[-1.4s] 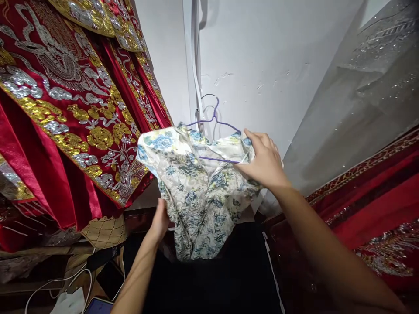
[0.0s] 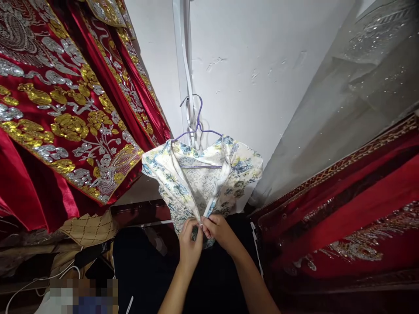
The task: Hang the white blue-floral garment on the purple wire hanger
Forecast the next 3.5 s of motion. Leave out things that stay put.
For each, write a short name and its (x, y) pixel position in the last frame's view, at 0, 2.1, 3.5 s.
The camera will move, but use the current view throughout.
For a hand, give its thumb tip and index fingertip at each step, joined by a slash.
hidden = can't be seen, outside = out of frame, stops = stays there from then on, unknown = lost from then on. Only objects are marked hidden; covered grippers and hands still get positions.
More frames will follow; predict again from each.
white blue-floral garment: (200, 185) (199, 188) (190, 199)
left hand: (203, 225)/(204, 227) (150, 197)/(151, 200) (154, 196)/(147, 195)
right hand: (200, 217)/(204, 231) (207, 209)/(208, 218) (227, 162)/(227, 167)

